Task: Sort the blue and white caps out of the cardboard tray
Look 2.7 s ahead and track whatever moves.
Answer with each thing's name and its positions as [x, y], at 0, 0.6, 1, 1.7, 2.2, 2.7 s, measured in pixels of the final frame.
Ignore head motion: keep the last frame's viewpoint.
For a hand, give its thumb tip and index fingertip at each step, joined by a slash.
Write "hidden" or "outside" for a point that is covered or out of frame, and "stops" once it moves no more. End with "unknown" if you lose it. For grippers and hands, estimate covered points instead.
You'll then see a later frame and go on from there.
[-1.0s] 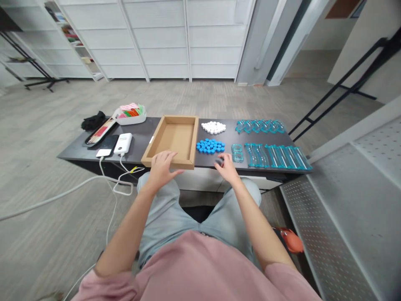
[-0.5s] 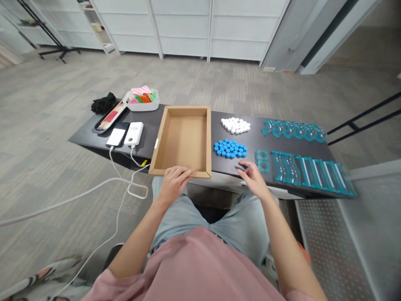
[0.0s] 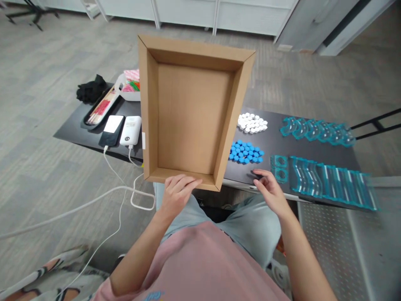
brown cardboard tray: [190, 115] [186, 133] [188, 130] stops
left hand: [188, 185]/[202, 182] [190, 167]/[201, 164] [192, 165]/[198, 161] [168, 131]/[163, 122] [158, 123]/[159, 121] [161, 128]/[159, 122]
right hand: [254, 181]/[249, 173] [254, 181]/[250, 174] [252, 180]/[252, 174] [248, 180]/[248, 175] [248, 205]/[243, 203] [254, 210]/[255, 199]

